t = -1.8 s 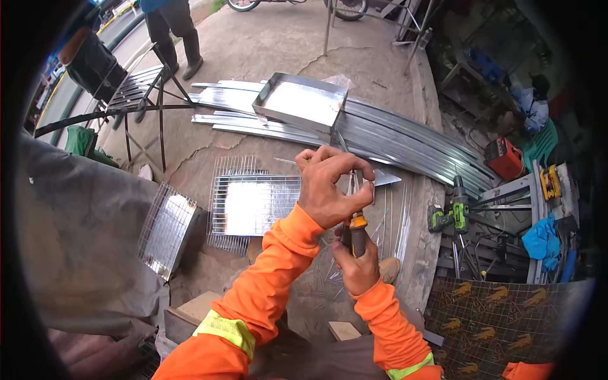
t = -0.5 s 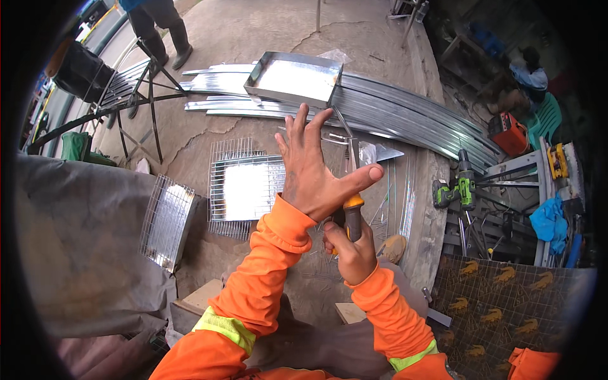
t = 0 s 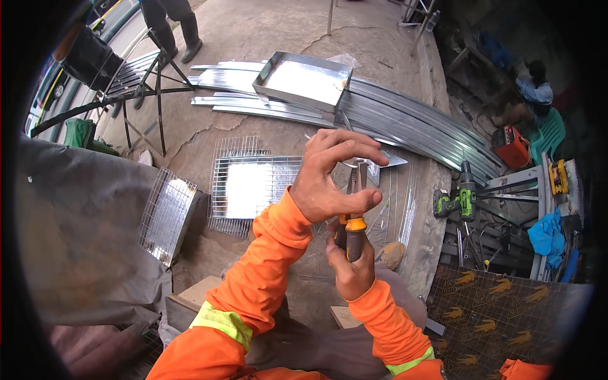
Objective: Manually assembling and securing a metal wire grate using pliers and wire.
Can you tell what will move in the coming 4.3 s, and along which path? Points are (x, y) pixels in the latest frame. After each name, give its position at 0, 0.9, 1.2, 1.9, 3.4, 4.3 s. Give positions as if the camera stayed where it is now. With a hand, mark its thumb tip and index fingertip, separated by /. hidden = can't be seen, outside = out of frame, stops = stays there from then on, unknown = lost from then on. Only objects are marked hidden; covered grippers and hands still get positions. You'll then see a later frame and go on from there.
yellow and gray pliers: (354, 218) (368, 201) (370, 201) (354, 214) (358, 208) (359, 208)
hooked metal wire rod: (348, 163) (372, 153) (373, 152) (353, 163) (359, 157) (362, 156)
left hand: (372, 200)/(373, 163) (361, 156)/(370, 148) (362, 158)/(368, 147) (370, 191)/(361, 169) (382, 190)/(368, 158) (375, 185)/(369, 154)
right hand: (331, 248)/(332, 230) (350, 239)/(349, 205) (354, 232)/(346, 214) (336, 248)/(329, 231) (341, 236)/(336, 224) (344, 244)/(333, 221)

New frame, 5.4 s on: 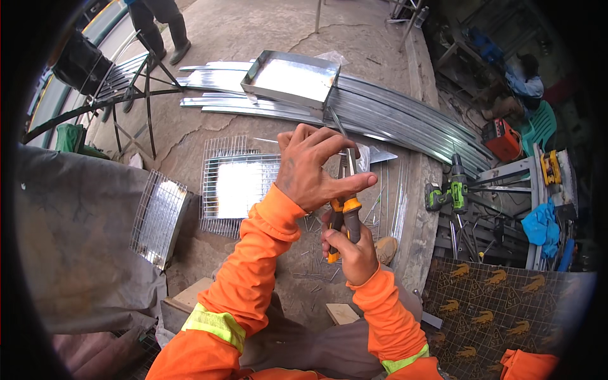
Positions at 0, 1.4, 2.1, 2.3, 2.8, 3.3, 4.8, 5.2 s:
yellow and gray pliers: (347, 203) (349, 206) (358, 217) (360, 211) (395, 186) (399, 211) (428, 195) (425, 193)
hooked metal wire rod: (342, 154) (337, 143) (338, 112) (330, 109) (281, 179) (281, 203) (278, 190) (276, 208)
left hand: (370, 183)/(349, 154) (329, 136)/(320, 122) (332, 129)/(342, 124) (330, 128)/(338, 122) (282, 192)/(277, 193) (287, 203)/(282, 205) (287, 192)/(281, 194) (285, 209)/(281, 204)
right hand: (331, 232)/(325, 223) (336, 231)/(337, 206) (349, 227)/(364, 191) (350, 227)/(361, 198) (382, 201)/(373, 192) (411, 194)/(402, 204) (430, 193)/(415, 202) (427, 193)/(412, 200)

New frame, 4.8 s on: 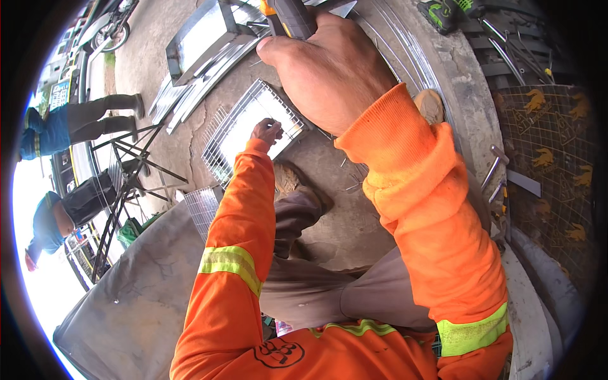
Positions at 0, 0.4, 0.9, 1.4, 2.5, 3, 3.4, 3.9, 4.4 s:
yellow and gray pliers: (290, 17) (285, 20) (282, 29) (331, 111) (330, 137) (328, 140) (332, 142) (339, 139) (341, 121)
hooked metal wire rod: (271, 126) (276, 145) (284, 157) (294, 154) (308, 157) stops
left hand: (279, 122)/(278, 127) (284, 140)/(279, 137) (292, 152)/(284, 150) (298, 148)/(292, 152) (301, 148)/(299, 152) (302, 149)/(301, 152) (302, 148)/(303, 152) (306, 149)/(305, 153) (307, 150)/(306, 150)
right hand: (274, 15)/(293, 44) (269, 20)/(289, 47) (268, 37)/(288, 59) (333, 129)/(338, 121) (330, 145)/(339, 138) (336, 145)/(341, 146) (335, 153)/(343, 149) (343, 152)/(353, 150) (354, 134)/(356, 126)

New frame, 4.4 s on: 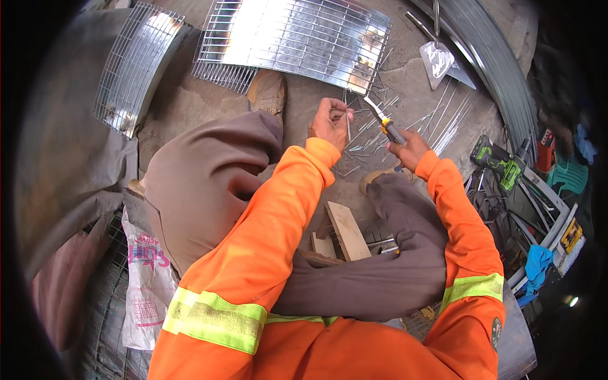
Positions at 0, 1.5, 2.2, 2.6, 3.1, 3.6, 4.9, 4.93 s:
yellow and gray pliers: (388, 124) (381, 52) (419, 127) (382, 114) (378, 106) (379, 104) (383, 114) (382, 115)
hooked metal wire rod: (348, 119) (332, 106) (354, 58) (327, 80) (326, 94) (327, 85) (331, 80) (331, 80)
left hand: (350, 113)/(344, 109) (336, 93)/(340, 94) (350, 80)/(344, 76) (336, 88)/(340, 88) (335, 97)/(347, 95) (340, 92)/(348, 90) stops
right hand: (389, 146)/(389, 139) (373, 67)/(382, 61) (416, 148)/(422, 146) (388, 142)/(392, 130) (386, 133)/(390, 121) (389, 125)/(392, 116) (388, 137)/(392, 126) (390, 137)/(393, 126)

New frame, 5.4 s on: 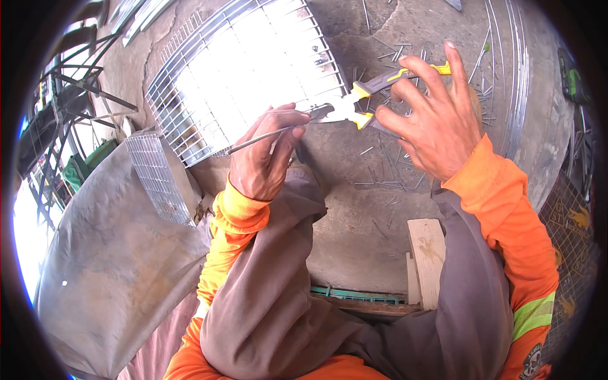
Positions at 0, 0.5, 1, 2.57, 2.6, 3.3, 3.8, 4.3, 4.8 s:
yellow and gray pliers: (367, 104) (364, 103) (372, 104) (366, 140) (362, 138) (383, 121) (355, 116) (350, 111) (378, 112)
hooked metal wire rod: (271, 133) (274, 137) (285, 133) (319, 134) (321, 132) (311, 130) (337, 130) (352, 137) (334, 136)
left hand: (299, 130)/(303, 120) (300, 131)/(307, 121) (305, 131)/(313, 120) (314, 135)/(317, 122) (315, 137)/(318, 123) (307, 137)/(305, 122) (323, 136)/(318, 123) (334, 142)/(320, 129) (338, 140)/(299, 104)
right hand: (407, 129)/(392, 114) (406, 106)/(374, 90) (418, 113)/(386, 74) (393, 185)/(373, 136) (386, 177)/(366, 131) (395, 154)/(419, 124) (369, 151)/(399, 145) (363, 143)/(397, 119) (396, 136)/(401, 96)

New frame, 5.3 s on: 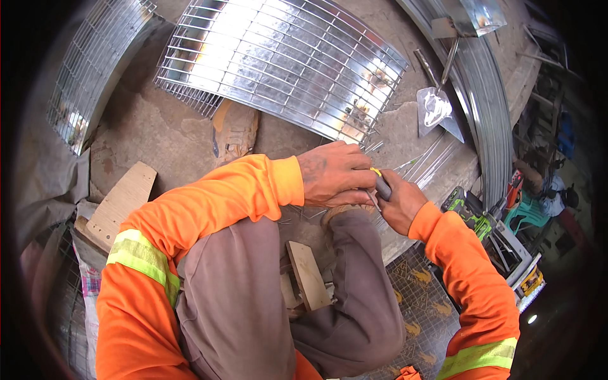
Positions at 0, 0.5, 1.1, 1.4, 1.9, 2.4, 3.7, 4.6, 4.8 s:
yellow and gray pliers: (379, 180) (372, 179) (364, 185) (385, 179) (371, 160) (367, 158) (360, 153) (345, 183) (350, 184)
hooked metal wire rod: (373, 199) (361, 183) (321, 132) (316, 120) (345, 118) (348, 119) (366, 106) (345, 116) (351, 114)
left hand: (363, 202)/(362, 190) (356, 193)/(357, 180) (333, 140)/(336, 133) (333, 132)/(338, 129) (355, 133)/(361, 126) (361, 136)/(352, 127) (376, 119)/(371, 117) (345, 131)/(345, 128) (346, 127)/(344, 127)
right hand: (377, 197)/(380, 182) (377, 196)/(373, 176) (362, 215)/(361, 185) (383, 198)/(390, 193) (378, 188)/(384, 182) (379, 177)/(380, 177) (377, 174)/(381, 144) (344, 218)/(335, 198) (351, 219)/(340, 201)

